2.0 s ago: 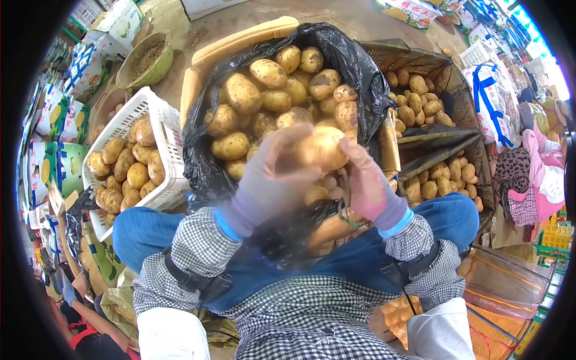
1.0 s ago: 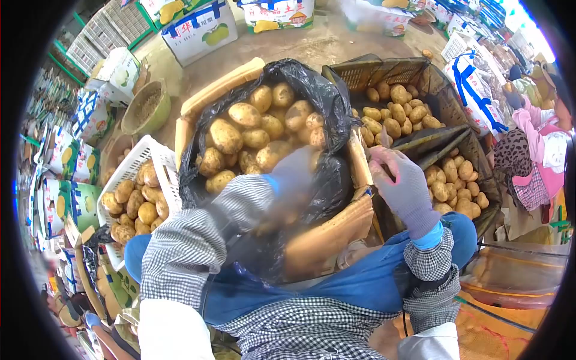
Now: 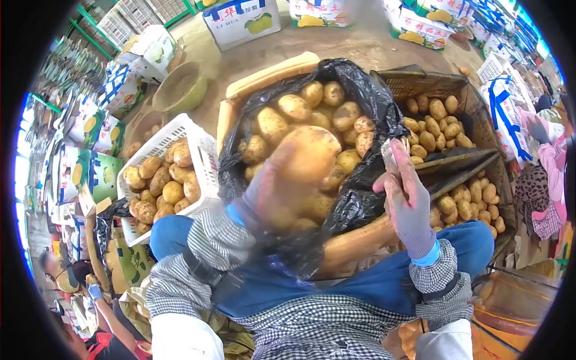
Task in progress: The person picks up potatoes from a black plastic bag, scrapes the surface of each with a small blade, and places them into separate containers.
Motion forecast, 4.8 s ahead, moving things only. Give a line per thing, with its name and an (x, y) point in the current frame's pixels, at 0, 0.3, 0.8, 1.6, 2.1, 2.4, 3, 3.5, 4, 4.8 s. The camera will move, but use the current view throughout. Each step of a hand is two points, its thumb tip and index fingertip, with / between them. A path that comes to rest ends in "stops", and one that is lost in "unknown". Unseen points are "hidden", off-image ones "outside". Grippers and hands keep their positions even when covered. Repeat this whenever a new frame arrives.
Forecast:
small metal blade: (389, 155) (356, 163) (329, 178) (357, 161) (360, 150) (362, 143) (351, 164) (358, 160) (352, 161) (363, 158)
large oval potato: (308, 155) (319, 171) (318, 177) (328, 183) (329, 185) (343, 172) (335, 197) (333, 191) (331, 195) (329, 187)
left hand: (290, 141)/(318, 144) (295, 155)/(326, 157) (311, 176)/(325, 161) (329, 207)/(319, 170) (330, 196)/(325, 168) (334, 205)/(321, 156) (325, 197)/(325, 171) (316, 190)/(320, 169) (322, 196)/(321, 177) (311, 179)/(317, 167)
right hand: (388, 177)/(388, 147) (360, 185)/(358, 154) (338, 200)/(332, 174) (359, 176)/(361, 155) (351, 187)/(339, 180) (362, 188)/(356, 151) (344, 219)/(338, 172) (344, 216)/(346, 168) (355, 186)/(343, 176) (361, 187)/(350, 170)

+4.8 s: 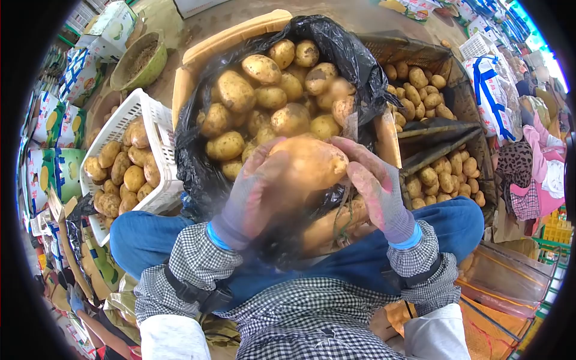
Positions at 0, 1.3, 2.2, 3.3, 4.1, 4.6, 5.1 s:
small metal blade: (351, 127) (350, 146) (345, 154) (349, 153) hidden hidden hidden
large oval potato: (308, 164) (303, 171) (297, 174) (302, 170) (309, 177) (348, 157) hidden
left hand: (284, 156)/(290, 138) (287, 162)/(298, 146) (282, 170)/(288, 149) (283, 163)/(294, 148) (319, 211)/(279, 129) (277, 160)/(277, 142) (269, 166)/(257, 136)
right hand: (350, 166)/(333, 142) (355, 156)/(346, 132) (352, 164)/(333, 140) (357, 149)/(341, 136) (342, 164)/(318, 160) (384, 149)/(358, 148) (485, 190)/(480, 175)

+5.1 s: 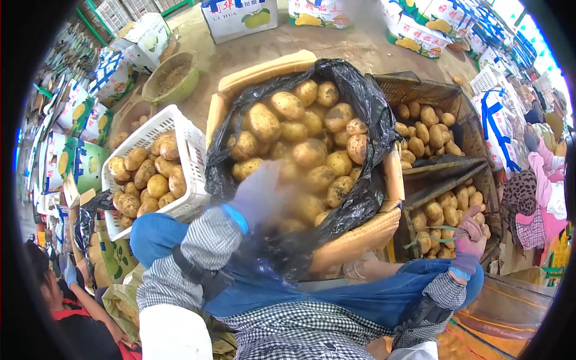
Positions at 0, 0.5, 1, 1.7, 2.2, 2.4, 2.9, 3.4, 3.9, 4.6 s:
small metal blade: hidden (427, 170) (352, 165) (334, 151) hidden hidden hidden (339, 147) (336, 161) (421, 148)
small pale yellow potato: hidden hidden (323, 181) (317, 173) (320, 187) (321, 188) (327, 193) (316, 172) (340, 192) hidden
oblong yellow potato: (293, 130) (293, 130) (293, 130) (293, 130) (293, 130) (293, 130) (293, 130) (293, 130) (293, 130) (310, 121)
left hand: (289, 190)/(281, 164) (316, 203)/(320, 175) (326, 190)/(330, 164) (325, 194)/(313, 151) (314, 173)/(317, 163) (305, 167)/(310, 168) (310, 177)/(313, 173) (299, 160)/(317, 156) (322, 208)/(330, 192) (303, 132)/(307, 126)
right hand: (482, 218)/(478, 203) (436, 178)/(426, 163) (348, 205)/(344, 180) (331, 183)/(332, 164) (344, 176)/(325, 185) (336, 172)/(322, 181) (340, 177)/(321, 180) (340, 166)/(332, 162) (328, 212)/(336, 177) (415, 174)/(419, 157)

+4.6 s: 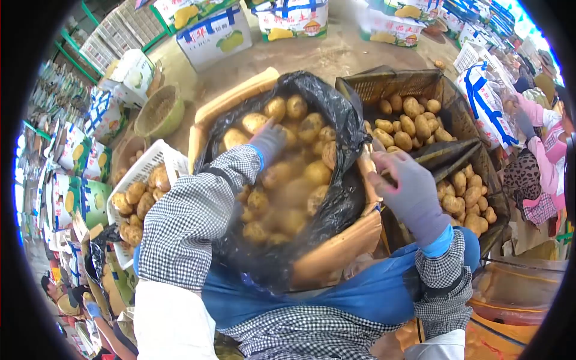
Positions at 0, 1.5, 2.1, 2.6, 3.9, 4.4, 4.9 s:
small metal blade: (377, 147) (274, 182) (281, 172) (280, 178) hidden (312, 190) (281, 186)
oblong yellow potato: (282, 137) (263, 184) (269, 190) (268, 194) (284, 197) (279, 194) (274, 196)
left hand: (276, 149)/(280, 143) (271, 193)/(260, 178) (279, 205)/(263, 172) (277, 208)/(264, 173) (266, 195)/(280, 181) (262, 183)/(291, 182) (250, 178)/(282, 178)
right hand: (374, 175)/(377, 156) (283, 200)/(275, 179) (291, 188)/(285, 166) (292, 191)/(286, 173) (298, 185)/(296, 177) (310, 179)/(308, 176) (293, 200)/(288, 176)

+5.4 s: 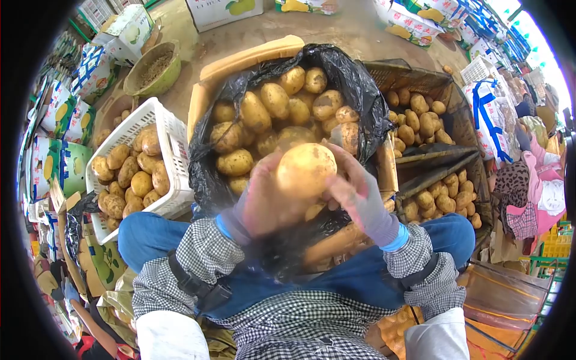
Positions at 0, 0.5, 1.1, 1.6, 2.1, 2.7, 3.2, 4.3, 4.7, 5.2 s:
small metal blade: hidden hidden hidden hidden (452, 105) (437, 102) (338, 144) (331, 124) hidden hidden
oblong yellow potato: (306, 171) (312, 185) (503, 167) hidden hidden hidden hidden hidden hidden hidden
dirt-blotched potato: (227, 137) (227, 137) hidden hidden hidden (228, 132) (303, 171) (330, 176) (474, 125) hidden
smooth oval yellow potato: (234, 162) (234, 162) (234, 162) (234, 162) (234, 162) (234, 162) (234, 162) (234, 162) (241, 163) (258, 166)
left hand: (280, 149)/(319, 156) (290, 170)/(319, 173) (269, 145)/(285, 152) (270, 156)/(278, 156) (237, 143)/(239, 124) (222, 152)/(240, 124) (296, 143)/(325, 164) (324, 211)/(326, 137) (247, 156)/(248, 132) (255, 155)/(256, 131)
right hand: (330, 176)/(322, 148) (334, 178)/(331, 157) (519, 182)/(510, 159) unknown

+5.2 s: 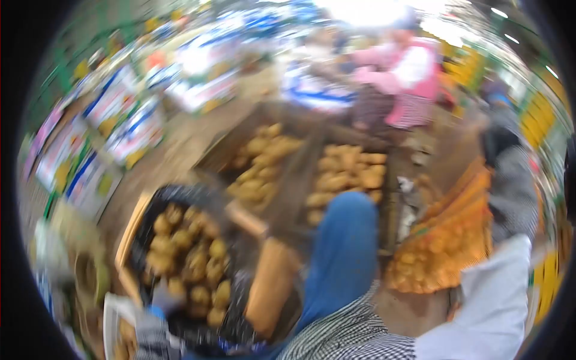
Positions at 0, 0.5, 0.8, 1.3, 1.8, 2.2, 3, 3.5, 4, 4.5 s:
small metal blade: hidden hidden hidden hidden (166, 252) (171, 248) (189, 264) (186, 278) (182, 251) (179, 245)
smooth oval yellow potato: (177, 287) (179, 276) (200, 273) (197, 273) (189, 272) (193, 270) (198, 275) (198, 274) (195, 277) (187, 277)
left hand: (181, 288)/(171, 274) (190, 291)/(161, 263) (199, 289)/(178, 264) (196, 292)/(172, 270) (198, 294)/(163, 272) (201, 292)/(166, 270) (205, 285)/(174, 270) (202, 285)/(172, 270) (190, 288)/(180, 266) (161, 277)/(185, 267)
right hand: (469, 61)/(464, 51) (210, 237)/(197, 224) (196, 252)/(190, 270) (195, 255)/(184, 270) (193, 287)/(175, 255) (199, 287)/(180, 253) (207, 278)/(188, 263) (204, 280)/(184, 271) (195, 257)/(183, 248) (190, 267)/(181, 255)

